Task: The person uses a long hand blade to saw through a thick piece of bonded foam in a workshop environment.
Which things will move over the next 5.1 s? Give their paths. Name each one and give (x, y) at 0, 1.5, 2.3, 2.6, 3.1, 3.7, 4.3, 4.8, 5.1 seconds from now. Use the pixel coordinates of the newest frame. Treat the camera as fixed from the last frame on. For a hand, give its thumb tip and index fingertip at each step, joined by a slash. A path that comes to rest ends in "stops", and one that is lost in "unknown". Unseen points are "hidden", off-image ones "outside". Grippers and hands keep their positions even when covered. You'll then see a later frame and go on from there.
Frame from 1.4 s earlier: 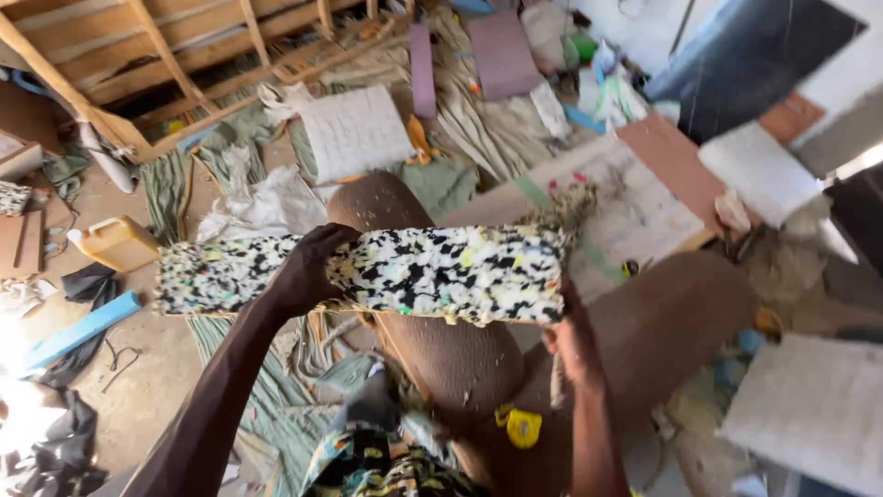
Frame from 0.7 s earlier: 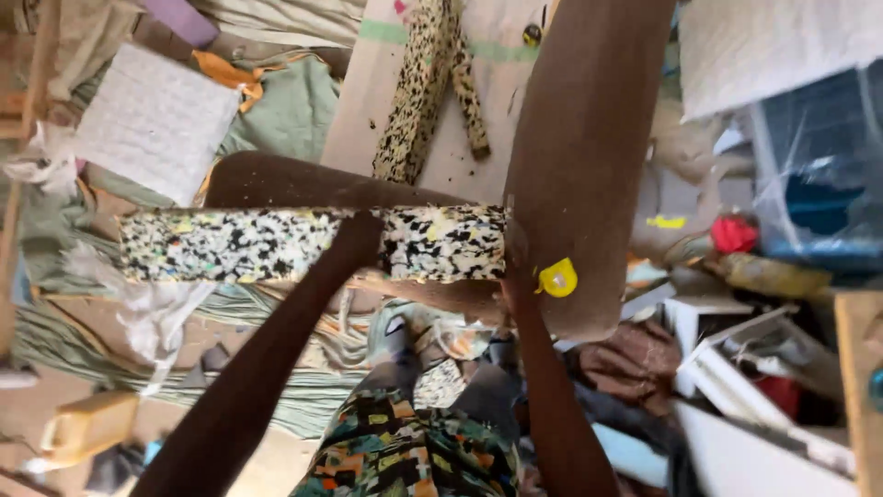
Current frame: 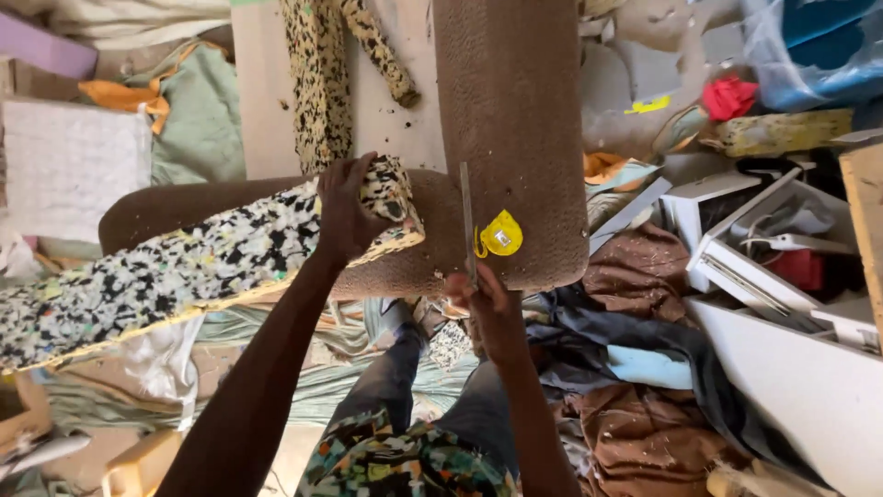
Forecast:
long speckled bonded foam block: (200, 269) (193, 265) (176, 272) (190, 265) (192, 258) (189, 257) (195, 260) stops
long hand blade: (468, 237) (409, 241) (381, 179) (379, 163) (373, 167) (380, 223) (372, 255) (380, 253) (375, 240)
left hand: (403, 226)/(375, 155) (398, 196)/(374, 171) (403, 209)/(361, 147) (394, 194)/(376, 158) (388, 180)/(369, 158) (373, 165)/(351, 149) (350, 146)/(330, 142) (383, 218)/(332, 153) (366, 188)/(338, 155)
right hand: (466, 286)/(469, 264) (416, 269)/(413, 296) (397, 218)/(391, 239) (396, 212)/(390, 237) (387, 215)/(390, 240) (383, 254)/(388, 277) (377, 295)/(378, 321) (388, 291)/(384, 311) (384, 274)/(377, 293)

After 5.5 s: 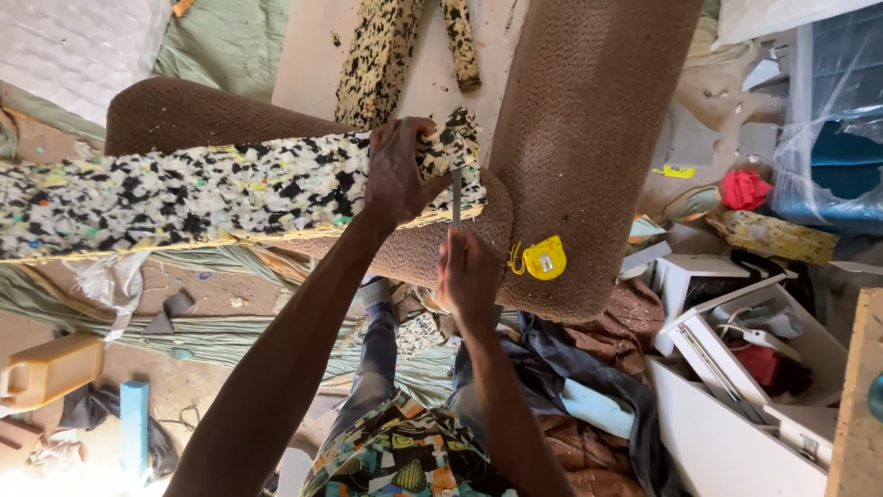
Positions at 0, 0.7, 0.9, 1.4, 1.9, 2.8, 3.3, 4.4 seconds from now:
long speckled bonded foam block: (235, 193) (248, 190) (248, 190) (248, 187) (257, 182) (261, 180) (267, 219) (268, 201)
long hand blade: (457, 197) (440, 194) (436, 231) (429, 211) (430, 179) (420, 214) (486, 230) (426, 175)
left hand: (449, 176)/(431, 139) (452, 164)/(429, 131) (450, 156)/(420, 124) (437, 139)/(407, 114) (428, 129)/(401, 99) (410, 114)/(386, 74) (441, 259)/(429, 215) (404, 168)/(394, 175)
right hand: (454, 231)/(439, 253) (441, 221)/(436, 239) (438, 274)/(429, 294) (425, 248)/(417, 273) (430, 202)/(422, 229) (422, 262)/(409, 274) (490, 294)/(477, 302) (436, 224)/(438, 233)

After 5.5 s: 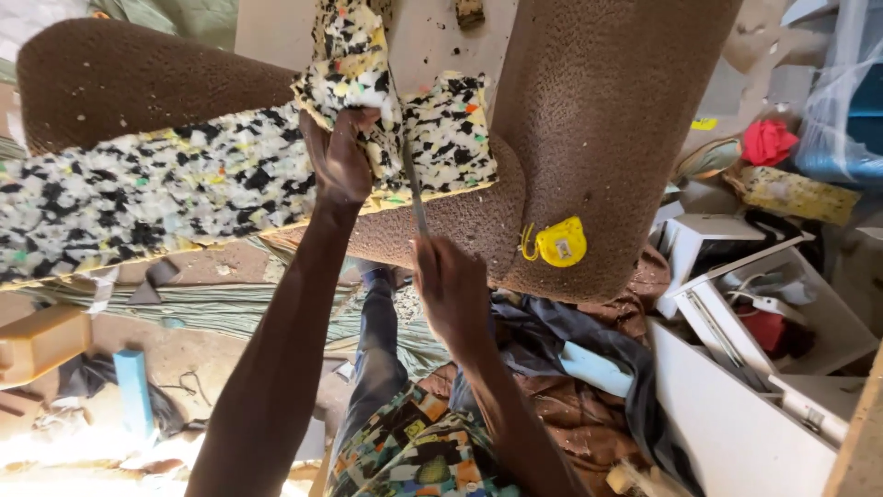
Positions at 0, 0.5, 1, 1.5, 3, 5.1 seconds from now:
long speckled bonded foam block: (228, 182) (231, 177) (234, 173) (227, 173) (163, 188) (201, 182)
long hand blade: (415, 193) (410, 227) (396, 225) (383, 220) (356, 134) (365, 217)
left hand: (368, 119)/(371, 113) (329, 113)/(353, 108) (314, 97)/(326, 93) (288, 90)/(307, 84) (367, 115)/(331, 71) (231, 54)/(255, 67)
right hand: (421, 242)/(418, 270) (415, 274)/(410, 296) (403, 280)/(398, 309) (384, 269)/(380, 302) (366, 170)/(357, 204) (380, 274)/(376, 298)

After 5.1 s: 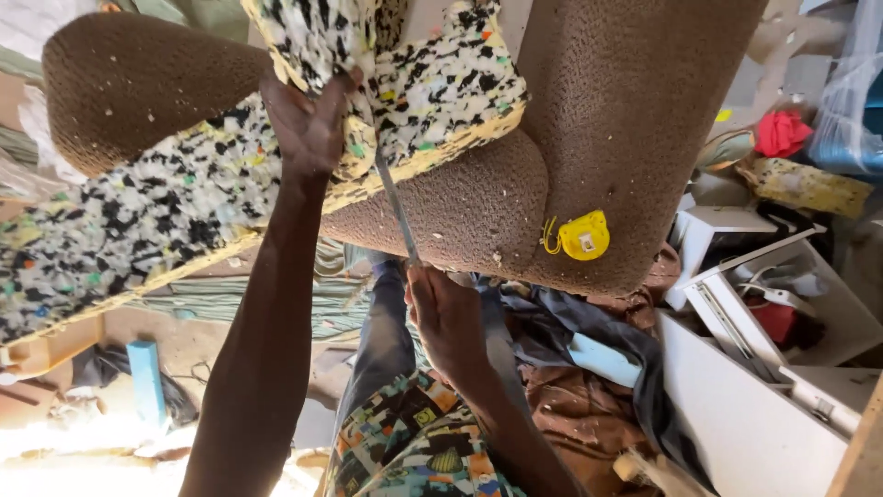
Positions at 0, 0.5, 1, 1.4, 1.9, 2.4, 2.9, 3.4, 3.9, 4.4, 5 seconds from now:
long speckled bonded foam block: (241, 179) (236, 178) hidden hidden hidden hidden hidden hidden hidden outside outside
long hand blade: (397, 214) (387, 202) (43, 456) outside outside outside hidden outside (165, 457) outside (158, 481)
left hand: (269, 52)/(299, 66) (287, 42)/(312, 38) unknown
right hand: (413, 270)/(407, 293) (402, 278)/(399, 303) outside/(328, 468) outside/(289, 496) outside/(302, 414) outside/(352, 394) (62, 484)/(241, 387) outside/(281, 445) outside/(385, 468) outside outside/(424, 469)

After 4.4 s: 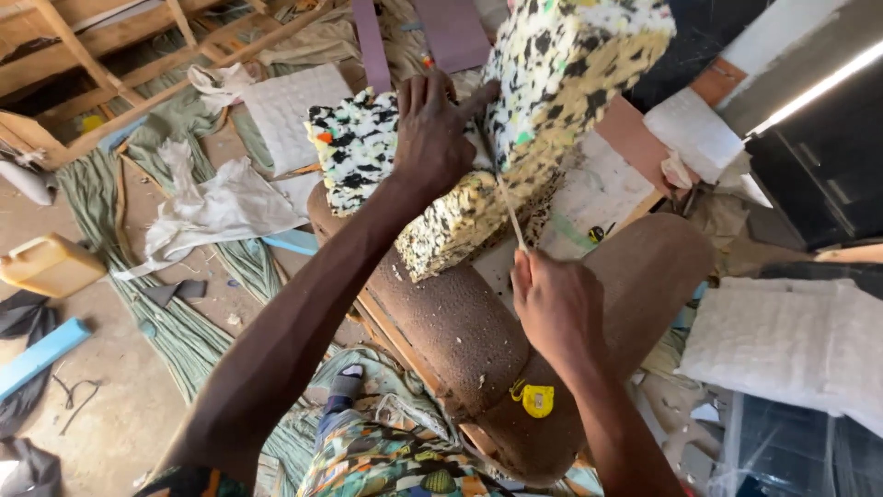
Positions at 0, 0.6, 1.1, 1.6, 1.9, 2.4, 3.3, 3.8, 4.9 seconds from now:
long speckled bonded foam block: (497, 152) (502, 157) (511, 152) (492, 143) (486, 153) (484, 155) (490, 154) (505, 154) (486, 168)
long hand blade: (510, 210) (511, 209) (496, 151) (484, 166) (498, 221) (483, 235) (476, 195) (485, 186) (480, 257)
left hand: (450, 139)/(493, 80) (451, 132)/(494, 79) (475, 140)/(497, 81) (439, 148)/(473, 86) (430, 143)/(468, 90) (455, 149)/(449, 129) (443, 140)/(473, 124) (438, 162)/(483, 120) (430, 174)/(465, 132)
right hand: (514, 256)/(519, 282) (517, 258)/(525, 274) (510, 199)/(522, 214) (495, 206)/(496, 234) (506, 271)/(516, 293) (487, 284)/(496, 304) (477, 232)/(484, 256) (488, 220)/(498, 247) (485, 303)/(491, 327)

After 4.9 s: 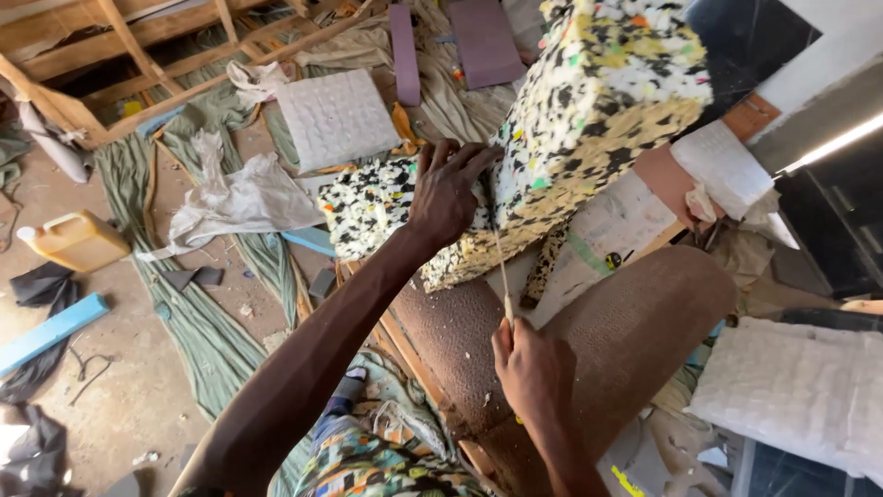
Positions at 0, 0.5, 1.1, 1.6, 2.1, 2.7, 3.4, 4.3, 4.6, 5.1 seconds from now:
long speckled bonded foam block: (517, 186) (520, 185) (540, 190) (526, 173) (513, 176) (507, 187) (522, 170) (506, 170) (497, 176) (508, 189)
long hand blade: (502, 273) (503, 271) (512, 224) (500, 218) (494, 263) (490, 273) (488, 224) (494, 260) (487, 256) (492, 274)
left hand: (460, 187)/(500, 148) (468, 173)/(499, 150) (493, 199)/(512, 178) (472, 184)/(504, 160) (469, 191)/(487, 161) (458, 204)/(483, 166) (458, 190)/(491, 153) (447, 192)/(477, 146) (457, 191)/(468, 161) (450, 205)/(477, 166)
right hand: (503, 321)/(507, 346) (500, 322)/(504, 351) (508, 247)/(508, 280) (500, 248)/(506, 277) (490, 297)/(498, 321) (487, 306)/(497, 335) (485, 249)/(490, 282) (495, 304)/(511, 334) (494, 294)/(504, 307) (492, 300)/(501, 325)

